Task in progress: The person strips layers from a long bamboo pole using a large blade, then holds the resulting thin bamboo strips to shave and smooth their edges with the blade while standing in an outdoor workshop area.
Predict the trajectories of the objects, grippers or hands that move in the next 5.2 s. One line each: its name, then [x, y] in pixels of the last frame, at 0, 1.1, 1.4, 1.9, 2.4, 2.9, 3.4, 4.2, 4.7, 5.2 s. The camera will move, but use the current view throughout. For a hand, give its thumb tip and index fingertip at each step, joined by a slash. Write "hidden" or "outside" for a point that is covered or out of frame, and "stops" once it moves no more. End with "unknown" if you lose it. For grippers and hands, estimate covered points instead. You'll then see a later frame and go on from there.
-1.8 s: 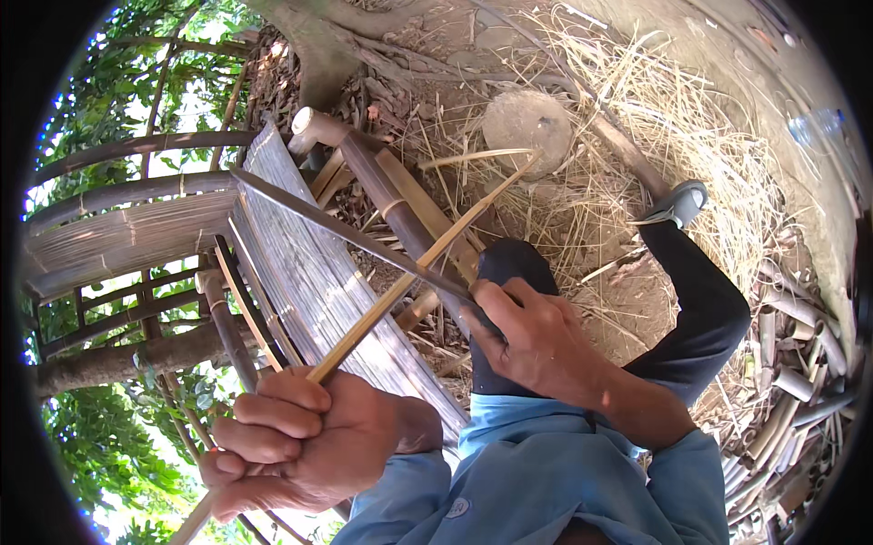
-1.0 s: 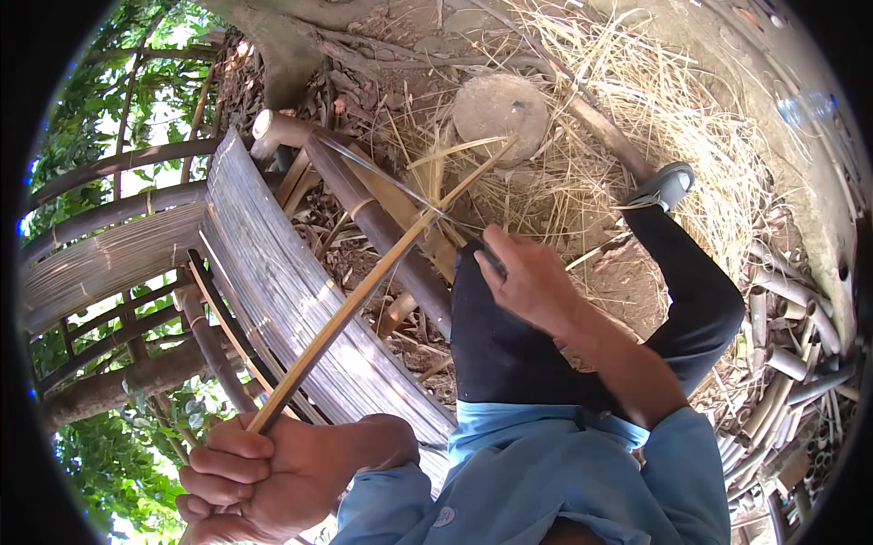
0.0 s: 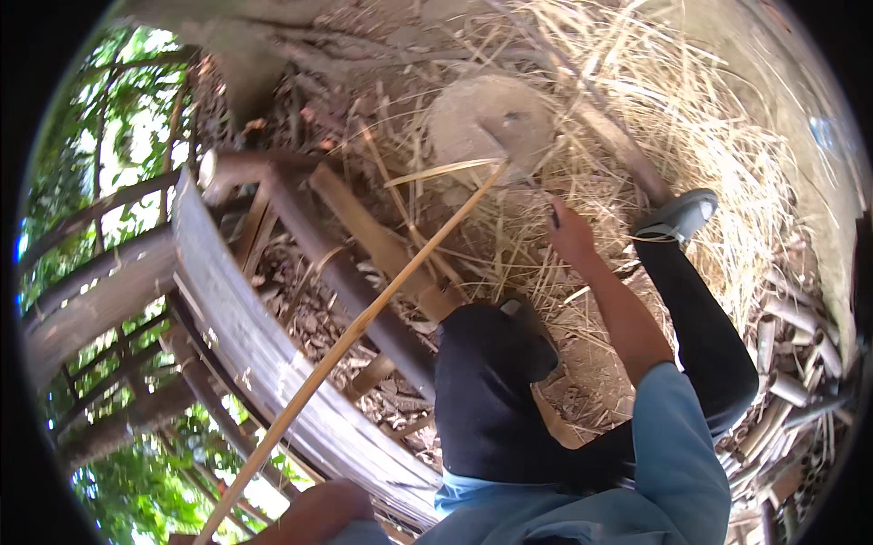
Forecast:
long bamboo strip: [348, 339] [321, 505] [326, 469] [327, 438] [347, 366] [299, 478] [312, 477] [326, 368] [310, 399] [327, 500]
machete with black handle: [518, 188] [332, 372] [342, 345] [399, 258] [548, 193] [307, 434] [346, 365] [437, 227] [541, 193] [310, 503]
right hand: [547, 219]/[551, 206] [452, 439]/[451, 425] [448, 412]/[460, 395] [480, 327]/[488, 318] [571, 240]/[576, 222] [421, 465]/[424, 451] [453, 410]/[458, 403] [514, 269]/[514, 255] [560, 242]/[565, 221] [431, 501]/[438, 489]

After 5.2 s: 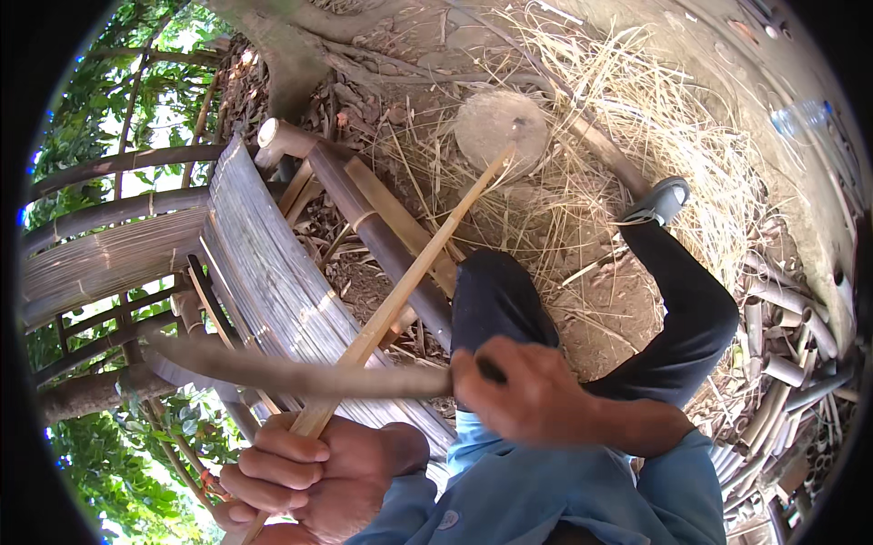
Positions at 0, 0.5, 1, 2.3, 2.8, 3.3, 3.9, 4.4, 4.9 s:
long bamboo strip: [385, 316] [401, 285] [418, 237] [267, 13] [453, 24] [536, 134] [472, 203] [495, 220] [445, 218]
machete with black handle: [341, 381] [455, 202] [528, 182] [464, 110] [419, 277] outside [510, 196] [544, 165] [499, 199]
left hand: outside/[265, 521] outside/[241, 520] [181, 512]/[234, 507] [323, 269]/[326, 248] [434, 349]/[429, 318] [429, 446]/[428, 431] [440, 417]/[451, 412] [436, 423]/[444, 401] [435, 431]/[431, 404]
right hand: [465, 376]/[473, 358] [505, 253]/[515, 250] [561, 228]/[559, 214] [542, 200]/[579, 197] [491, 327]/[567, 270] [694, 26]/[710, 75] [541, 268]/[591, 230] [568, 218]/[605, 202] [524, 242]/[585, 235]

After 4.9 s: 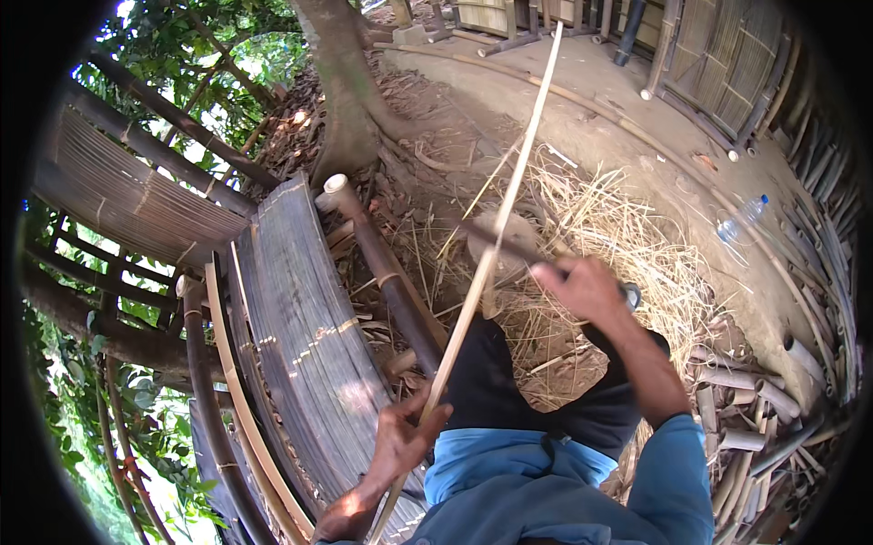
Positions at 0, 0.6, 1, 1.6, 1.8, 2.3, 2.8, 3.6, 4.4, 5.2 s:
long bamboo strip: [490, 253] [483, 269] [485, 283] [508, 341] [499, 345] [486, 351] [463, 372] [471, 373] [470, 373] [464, 380]
machete with black handle: [518, 253] [468, 334] [473, 326] [595, 221] [590, 241] [581, 248] [583, 263] [584, 279] [582, 281] [577, 290]
left hand: [447, 411]/[444, 395] [465, 368]/[470, 351] [453, 396]/[459, 377] [395, 452]/[410, 438] [385, 445]/[398, 436] [382, 438]/[384, 432] [382, 434]/[382, 430] stops
right hand: [532, 274]/[565, 286] [499, 351]/[529, 339] [509, 337]/[536, 333] [579, 234]/[579, 249] [572, 258]/[575, 265] [564, 267]/[566, 274] [565, 279]/[567, 287] [567, 293]/[567, 305] [566, 297]/[565, 308] [560, 302]/[562, 311]

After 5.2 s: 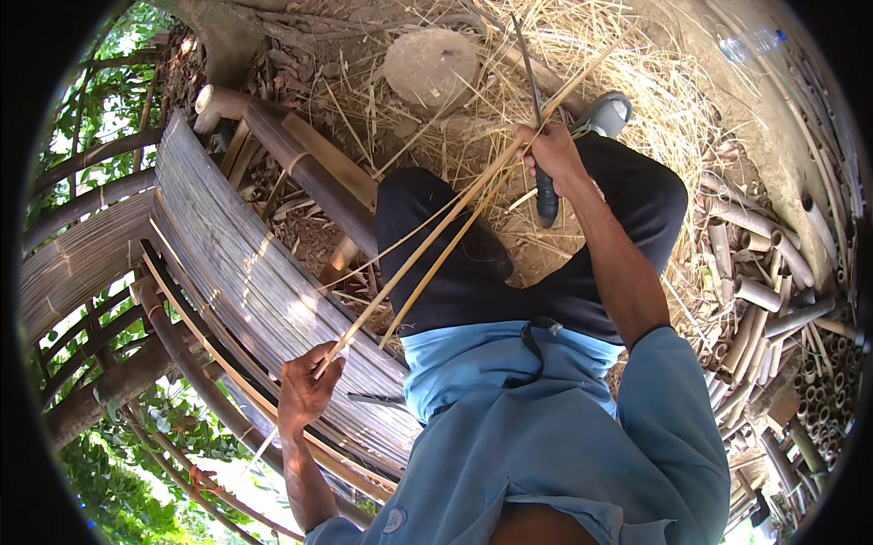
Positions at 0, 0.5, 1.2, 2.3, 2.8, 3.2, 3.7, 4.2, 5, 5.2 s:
long bamboo strip: [404, 270] [421, 246] [390, 254] [391, 254] [394, 247] [236, 275] [81, 273] [105, 136] [177, 252] [200, 256]
machete with black handle: [536, 109] [524, 119] [470, 173] [475, 171] [479, 165] [425, 142] [311, 178] [339, 122] [413, 151] [423, 143]
left hand: [339, 361]/[338, 352] [338, 355]/[340, 356] [333, 350]/[330, 341] [368, 324]/[364, 316] [344, 296]/[368, 288] [123, 418]/[122, 386] unknown
right hand: [514, 129]/[520, 139] [508, 131]/[513, 150] [502, 191]/[515, 183] [510, 193]/[515, 177] [511, 188]/[515, 178] [489, 188]/[475, 158] [419, 240]/[424, 222] [441, 205]/[439, 189] [466, 209]/[465, 174] [457, 194]/[461, 166]

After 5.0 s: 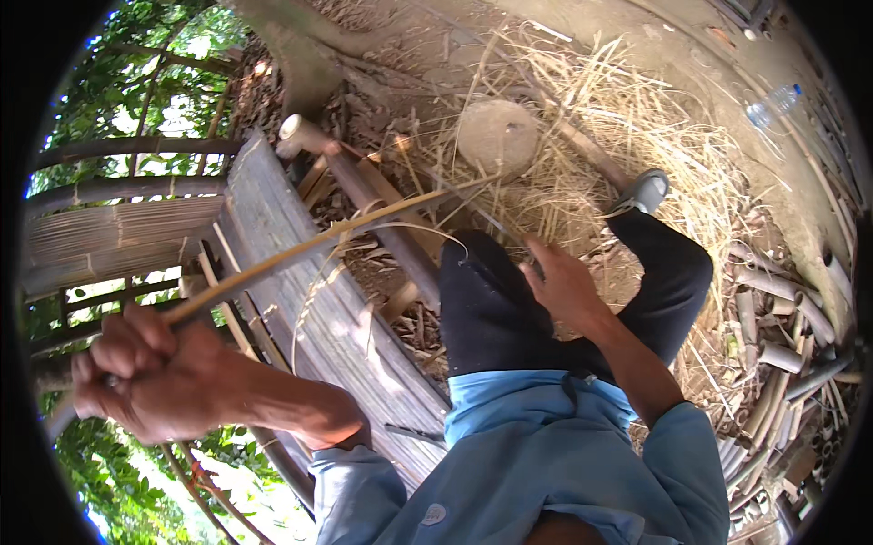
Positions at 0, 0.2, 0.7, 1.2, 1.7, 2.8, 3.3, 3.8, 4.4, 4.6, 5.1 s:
long bamboo strip: [300, 251] [329, 258] [381, 276] [377, 273] [372, 237] [402, 264] [391, 275] [394, 250] [381, 258] [393, 262] [396, 264]
machete with black handle: [484, 214] [495, 208] [340, 306] [330, 332] [455, 176] [346, 320] [369, 305] [467, 183] [489, 176] [372, 263] [384, 243]
left hand: [86, 386]/[103, 368] [153, 443]/[170, 401] [226, 500]/[237, 440] [216, 493]/[240, 441] [163, 428]/[194, 401] [273, 530]/[287, 471] [263, 514]/[283, 463] [219, 456]/[247, 451] [223, 492]/[239, 453] [253, 499]/[295, 463] [257, 499]/[303, 461]
right hand: [524, 269]/[526, 239] [519, 254]/[524, 232] [432, 328]/[435, 308] [448, 314]/[442, 300] [496, 219]/[500, 215] [454, 327]/[453, 310] [461, 302]/[469, 296] [505, 216]/[512, 217] [508, 214]/[519, 204] [468, 303]/[479, 291] [466, 302]/[462, 291]

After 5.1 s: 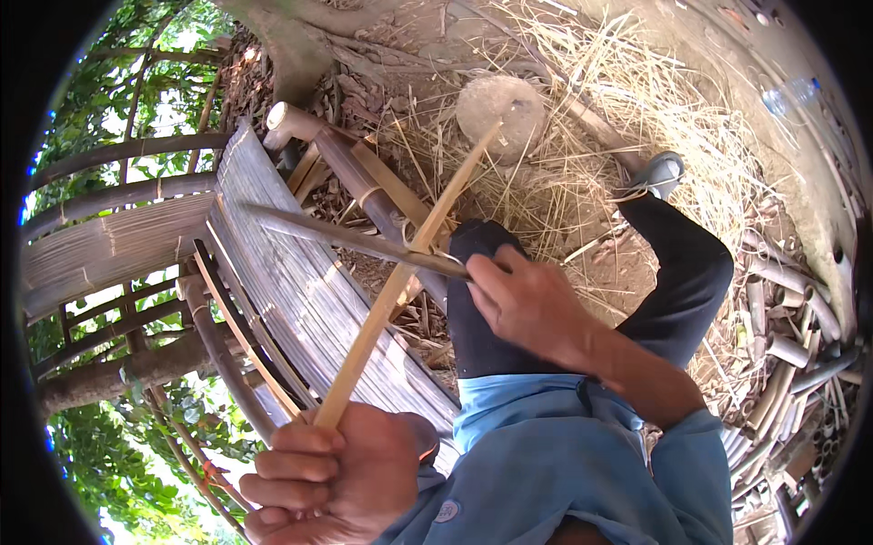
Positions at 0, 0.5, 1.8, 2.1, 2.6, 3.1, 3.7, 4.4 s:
long bamboo strip: [394, 287] [397, 254] [404, 309] [401, 305] [413, 264] [375, 282] [420, 310] [423, 213]
machete with black handle: [382, 249] [414, 220] [373, 270] [387, 246] [464, 175] [502, 165] [394, 264] [498, 163]
left hand: outside/[310, 515] [237, 537]/[270, 505] outside outside outside outside/[252, 510] outside/[346, 538] [298, 459]/[311, 395]
right hand: [476, 313]/[472, 302] [498, 261]/[495, 250] [483, 330]/[482, 312] [490, 319]/[494, 299] [522, 215]/[527, 215] [529, 212]/[540, 199] [492, 327]/[491, 308] [535, 209]/[539, 196]

